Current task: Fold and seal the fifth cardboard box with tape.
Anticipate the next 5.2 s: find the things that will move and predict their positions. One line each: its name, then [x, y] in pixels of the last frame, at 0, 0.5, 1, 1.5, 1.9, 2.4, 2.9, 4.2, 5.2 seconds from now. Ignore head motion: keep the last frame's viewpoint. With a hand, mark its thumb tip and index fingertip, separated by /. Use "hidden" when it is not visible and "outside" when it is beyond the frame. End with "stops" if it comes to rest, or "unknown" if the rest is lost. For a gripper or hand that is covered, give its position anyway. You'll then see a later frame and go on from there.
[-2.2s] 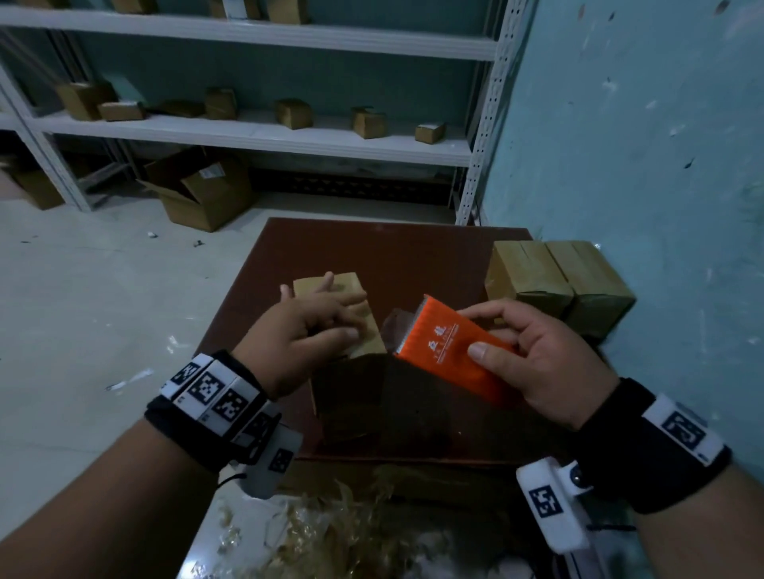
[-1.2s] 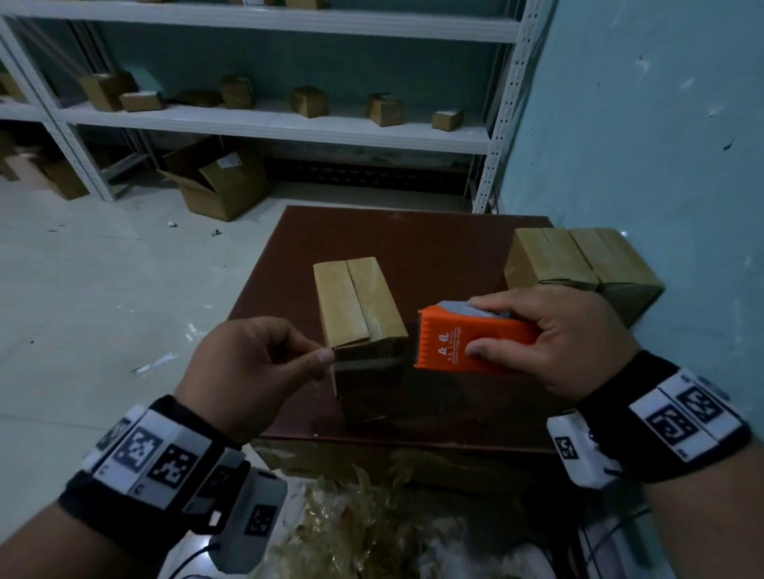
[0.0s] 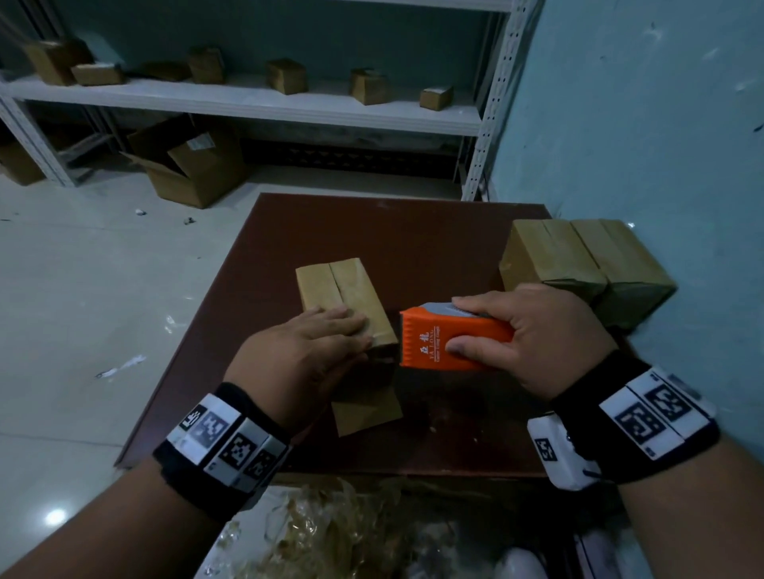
small cardboard box: [350, 320] [351, 318] [354, 324] [360, 339] [369, 347] [366, 347] [354, 342] [360, 342] [367, 343]
orange tape dispenser: [456, 338] [459, 331] [450, 310] [476, 342] [487, 352] stops
left hand: [357, 360]/[370, 336] [360, 362]/[372, 343] [362, 367]/[372, 350] [367, 380]/[378, 360] [375, 387]/[383, 368] [373, 385]/[379, 358] [366, 369]/[316, 300] [379, 388]/[339, 314] [355, 415]/[359, 315]
right hand: [450, 338]/[454, 298] [445, 329]/[466, 304] [444, 314]/[467, 308] [433, 329]/[423, 332] [410, 337]/[404, 379] [429, 321]/[411, 315] [394, 322]/[393, 298] [371, 354]/[395, 292] [404, 367]/[405, 307]

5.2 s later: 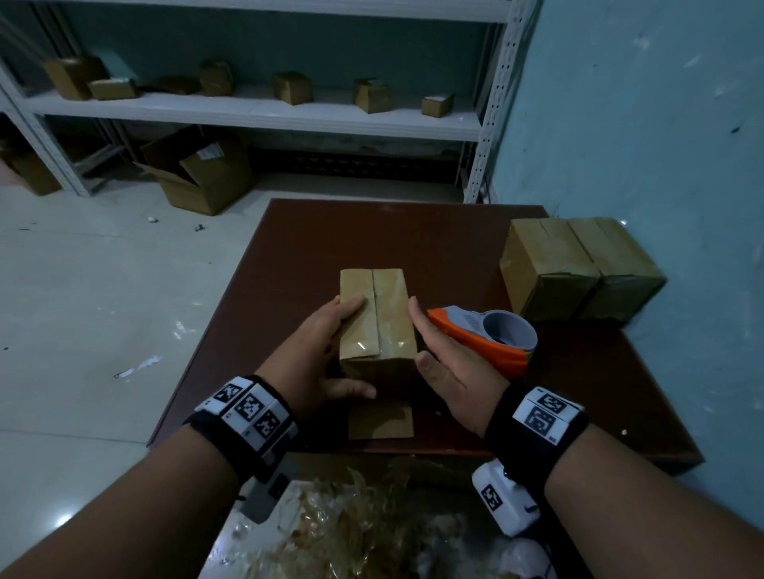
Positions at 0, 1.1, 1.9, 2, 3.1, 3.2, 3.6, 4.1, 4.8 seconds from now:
small cardboard box: [377, 332] [363, 311] [380, 316] [375, 317] [364, 315] [364, 315] [364, 315] [372, 301] [371, 307]
orange tape dispenser: [486, 339] [487, 324] [485, 344] [480, 347] [477, 332] [473, 339] [458, 331] [456, 324] [464, 327]
left hand: [367, 398]/[369, 306] [398, 345]/[359, 318] [383, 339]/[404, 292] [400, 325]/[408, 285] [306, 326]/[304, 331] [311, 328]/[303, 336] [325, 323]/[304, 315] [368, 333]/[376, 312] [369, 337]/[384, 316]
right hand: [412, 350]/[412, 299] [508, 354]/[484, 290] [492, 364]/[472, 290] [487, 368]/[467, 291] [476, 338]/[476, 284] [474, 349]/[473, 292] [452, 340]/[471, 292] [451, 335]/[469, 287] [457, 333]/[472, 288]

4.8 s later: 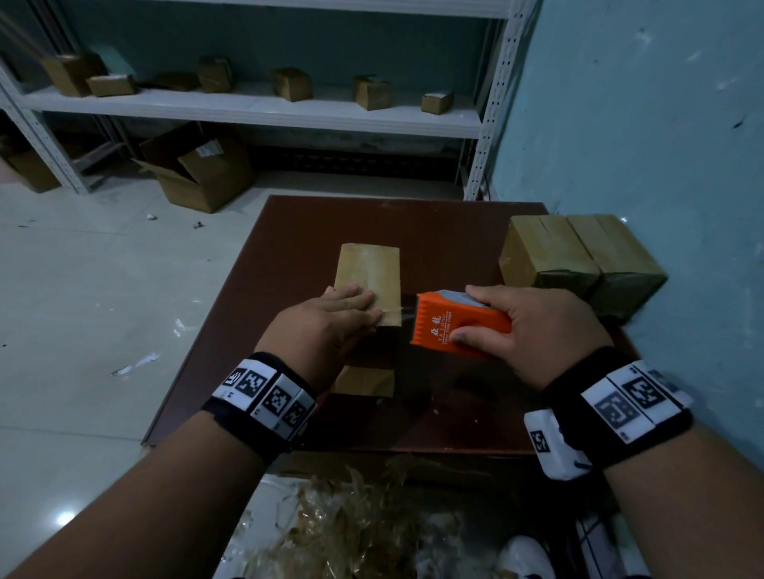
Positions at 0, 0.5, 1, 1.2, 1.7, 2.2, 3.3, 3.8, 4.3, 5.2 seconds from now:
small cardboard box: [368, 303] [370, 306] [368, 308] [368, 314] [374, 311] [369, 309] [375, 315] [381, 319] [367, 325] [369, 325]
orange tape dispenser: [461, 322] [453, 327] [447, 300] [446, 331] [475, 348] stops
left hand: [365, 334]/[380, 312] [369, 336]/[382, 316] [370, 339]/[382, 319] [376, 346]/[380, 322] [395, 363]/[375, 290] [346, 318]/[333, 336] [338, 313]/[332, 349] [337, 321]/[353, 307] [343, 352]/[338, 299] [360, 354]/[344, 301]
right hand: [454, 329]/[470, 284] [437, 331]/[469, 310] [443, 302]/[468, 290] [444, 334]/[466, 319] [425, 314]/[435, 317] [408, 305]/[412, 338] [423, 310]/[407, 344] [431, 316]/[413, 329] [400, 342]/[400, 299] [393, 350]/[396, 302]

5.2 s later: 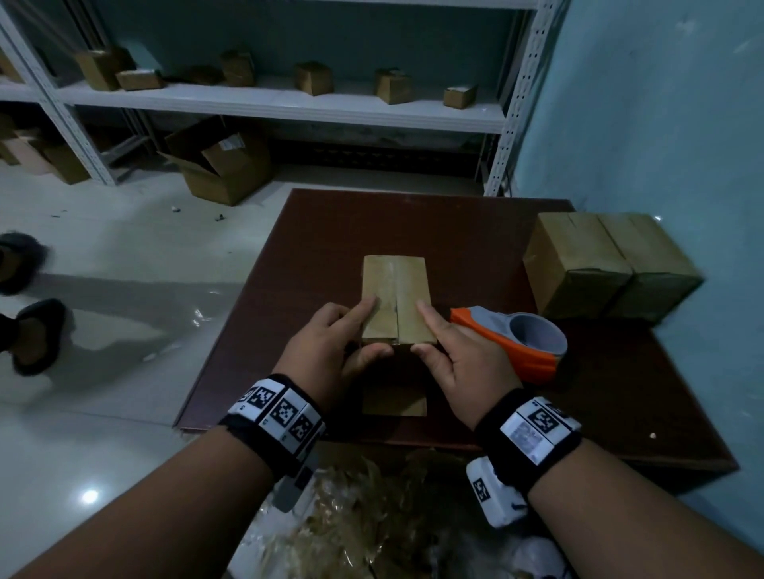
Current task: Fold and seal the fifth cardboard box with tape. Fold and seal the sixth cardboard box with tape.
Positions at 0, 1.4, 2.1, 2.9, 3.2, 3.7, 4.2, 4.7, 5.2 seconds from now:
small cardboard box: [396, 318] [389, 309] [422, 315] [406, 337] [416, 352] [419, 354] [411, 355] [416, 354] [426, 362]
left hand: [386, 346]/[370, 294] [325, 277]/[344, 304] [377, 330]/[382, 321] [379, 329]/[349, 253] [393, 320]/[379, 320] [386, 329]/[389, 290] [380, 336]/[383, 282] [388, 345]/[398, 331] [412, 351]/[393, 338]
right hand: [419, 343]/[422, 296] [482, 317]/[511, 266] [440, 338]/[451, 296] [475, 326]/[447, 296] [476, 315]/[462, 298] [518, 287]/[470, 317] [465, 327]/[450, 314] [459, 310]/[466, 346] [450, 320]/[454, 330]

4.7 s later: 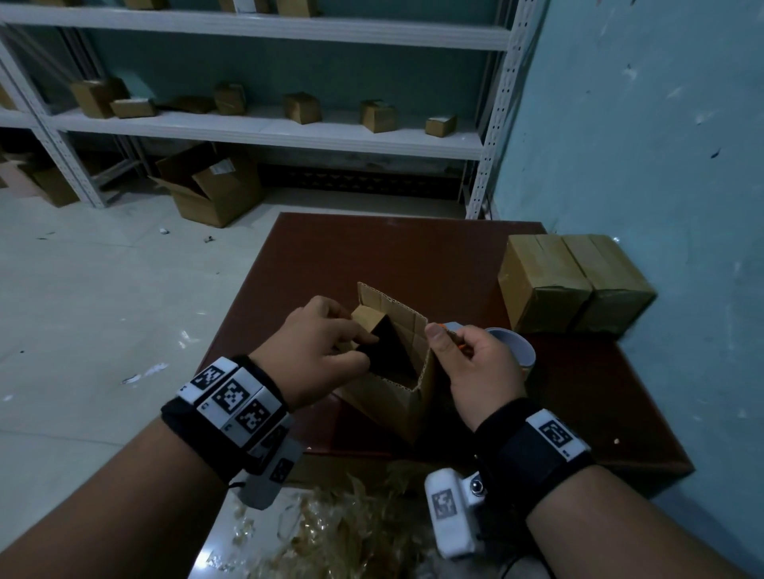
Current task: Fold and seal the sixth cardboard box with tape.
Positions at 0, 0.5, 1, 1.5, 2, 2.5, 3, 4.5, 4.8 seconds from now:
small cardboard box: [392, 368] [401, 375] [385, 378] [393, 379] [396, 376] [391, 380] [375, 391] [398, 391] [400, 384]
orange tape dispenser: [501, 349] [501, 349] [501, 349] [501, 349] [472, 325] [409, 334] [375, 339] [451, 361] [505, 386]
left hand: [364, 359]/[376, 346] [385, 364]/[371, 354] [394, 374]/[371, 302] [378, 336]/[373, 340] [378, 334]/[373, 339] [361, 320]/[366, 333] [332, 315]/[333, 344] [353, 361]/[356, 329] [351, 358]/[355, 329]
right hand: [431, 326]/[439, 360] [424, 336]/[428, 345] [415, 355]/[400, 332] [425, 353]/[430, 317] [472, 331]/[485, 306] [398, 289]/[412, 319] [364, 295]/[390, 325] [430, 319]/[453, 338] [480, 339]/[500, 360]

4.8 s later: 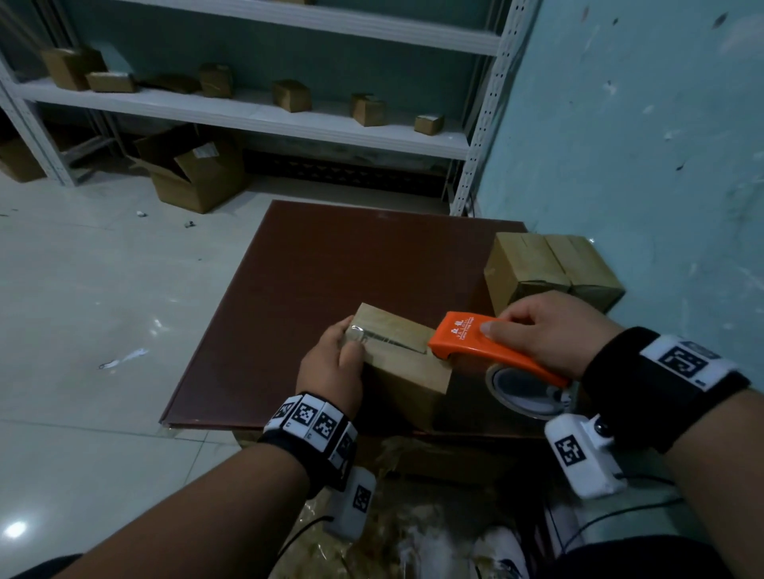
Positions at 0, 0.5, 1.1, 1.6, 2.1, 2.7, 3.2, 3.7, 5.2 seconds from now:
small cardboard box: [399, 364] [401, 365] [412, 361] [417, 358] [405, 348] [401, 339] [403, 342] [409, 342] [400, 346]
orange tape dispenser: [499, 362] [508, 382] [508, 382] [549, 387] [515, 350] [481, 338] [519, 352] stops
left hand: [354, 339]/[357, 312] [351, 322]/[367, 318] [451, 415]/[437, 315] [449, 405]/[435, 312] [440, 385]/[417, 300] [443, 381]/[414, 296] [451, 377]/[414, 297] [455, 367]/[398, 280] [342, 290]/[323, 285]
right hand: [476, 321]/[492, 341] [485, 346]/[495, 361] [491, 348]/[497, 360] [525, 355]/[527, 361] [505, 333]/[517, 333] [480, 336]/[495, 321] [448, 312]/[424, 336] [459, 301]/[447, 314] [458, 284]/[442, 314]

